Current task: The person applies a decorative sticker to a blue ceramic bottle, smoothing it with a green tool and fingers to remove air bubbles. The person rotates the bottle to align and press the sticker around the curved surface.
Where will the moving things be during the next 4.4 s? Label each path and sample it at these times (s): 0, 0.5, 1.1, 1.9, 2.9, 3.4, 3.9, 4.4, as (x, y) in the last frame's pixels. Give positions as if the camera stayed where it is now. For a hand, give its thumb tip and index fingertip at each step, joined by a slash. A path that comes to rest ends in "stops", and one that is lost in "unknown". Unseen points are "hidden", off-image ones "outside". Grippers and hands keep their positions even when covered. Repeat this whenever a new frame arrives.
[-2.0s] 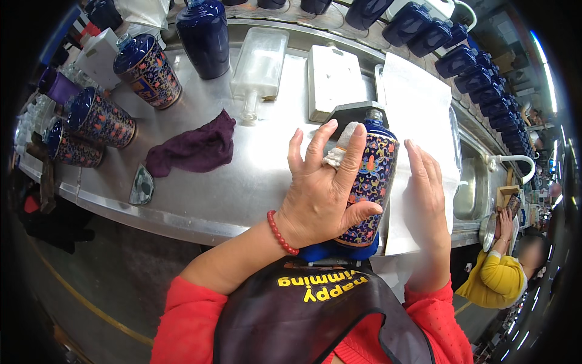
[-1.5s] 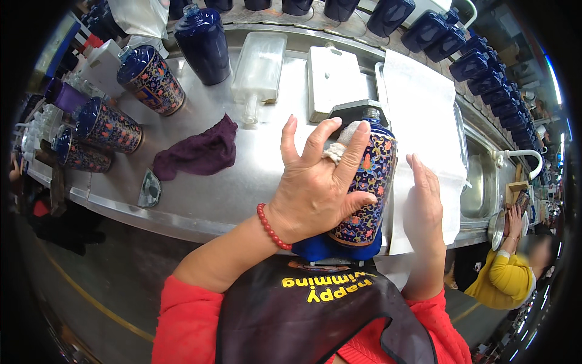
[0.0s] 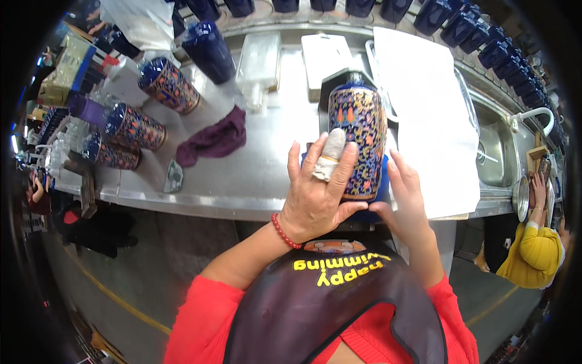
left hand: (364, 211)/(352, 147) (362, 139)/(348, 91) (359, 142)/(345, 94) (360, 136)/(344, 89) (342, 191)/(339, 140) (344, 196)/(347, 145) (343, 197)/(349, 154) (344, 202)/(357, 165)
right hand: (370, 204)/(386, 161) (380, 143)/(382, 106) (380, 137)/(378, 103) (393, 135)/(393, 139) (393, 176)/(385, 149) (371, 182)/(368, 167) (372, 199)/(379, 184) (368, 141)/(370, 105)

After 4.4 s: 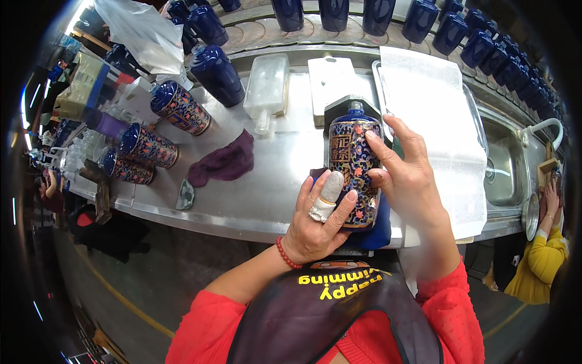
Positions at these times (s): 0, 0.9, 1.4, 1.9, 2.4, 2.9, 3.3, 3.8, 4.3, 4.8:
left hand: (346, 227)/(356, 194) (346, 223)/(365, 207) (355, 230)/(351, 199) (360, 226)/(358, 187) (351, 238)/(350, 199) (351, 246)/(346, 198) (342, 202)/(326, 142) (352, 164)/(343, 121) (354, 161)/(349, 119) (356, 165)/(359, 123)
right hand: (367, 171)/(370, 134) (369, 193)/(366, 161) (378, 222)/(376, 197) (368, 228)/(384, 185) (366, 222)/(375, 187) (366, 222)/(376, 185) (370, 200)/(387, 152) (369, 175)/(378, 131) (365, 175)/(374, 131) (363, 175)/(373, 131)

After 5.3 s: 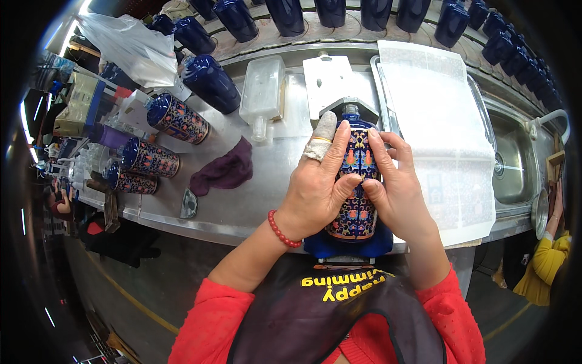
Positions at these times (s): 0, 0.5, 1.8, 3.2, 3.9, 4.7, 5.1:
left hand: (362, 179)/(344, 124) (366, 184)/(347, 125) (363, 191)/(350, 128) (377, 198)/(362, 119) (357, 198)/(345, 145) (356, 228)/(344, 156) (359, 234)/(346, 155)
right hand: (358, 182)/(369, 133) (360, 180)/(368, 132) (360, 177)/(365, 134) (386, 185)/(393, 146) (360, 204)/(367, 156) (361, 220)/(373, 169) (360, 222)/(369, 171)

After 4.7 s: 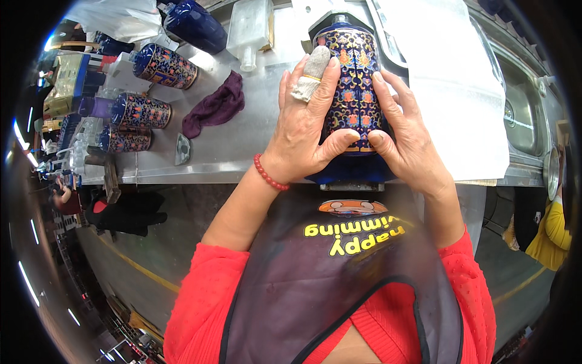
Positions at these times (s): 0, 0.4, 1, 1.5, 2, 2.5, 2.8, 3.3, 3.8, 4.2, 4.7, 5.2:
flat green scraper: hidden hidden hidden hidden hidden hidden hidden hidden (414, 106) (374, 96) (417, 108) hidden
left hand: (359, 144)/(338, 63) (364, 151)/(340, 62) (376, 154)/(358, 64) (365, 166)/(347, 82) (374, 172)/(359, 92) (370, 189)/(358, 129) (370, 189)/(363, 131) (366, 189)/(363, 139) (359, 189)/(353, 153) (359, 176)/(319, 99) (369, 177)/(373, 103) (369, 159)/(344, 77)

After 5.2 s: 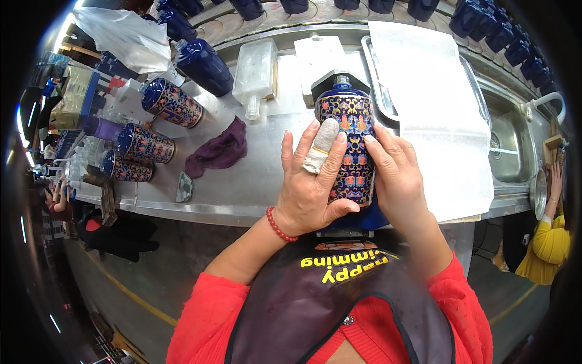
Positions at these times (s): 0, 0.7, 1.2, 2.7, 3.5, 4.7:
flat green scraper: hidden hidden hidden (373, 147) (400, 181) (377, 229)
left hand: (361, 211)/(341, 136) (361, 202)/(343, 115) (369, 201)/(359, 120) (352, 205)/(318, 142) (356, 206)/(324, 139) (349, 208)/(334, 142)
right hand: (381, 166)/(369, 138) (387, 162)/(374, 125) (382, 161)/(370, 125) (379, 171)/(373, 158) (387, 204)/(382, 191) (385, 222)/(376, 210)

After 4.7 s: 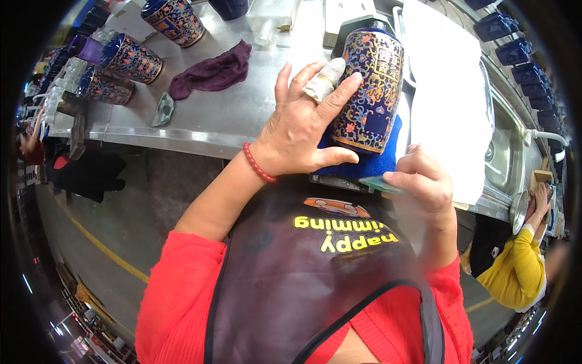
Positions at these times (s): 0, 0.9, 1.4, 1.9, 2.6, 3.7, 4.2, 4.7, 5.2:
flat green scraper: (382, 185) (384, 155) (388, 158) (416, 162) (417, 157) hidden hidden hidden hidden
left hand: (355, 155)/(359, 79) (352, 151)/(358, 79) (349, 155)/(355, 78) (350, 156)/(347, 76) (364, 183)/(385, 151) (341, 174)/(342, 128) (344, 179)/(337, 124) (343, 179)/(338, 127) (333, 174)/(338, 139)
right hand: (388, 180)/(389, 162) (388, 172)/(388, 154) (389, 174)/(390, 156) (404, 164)/(415, 152) (420, 153)/(421, 145) (374, 164)/(364, 143) (367, 167)/(360, 144) (370, 165)/(366, 148) (382, 160)/(383, 139)

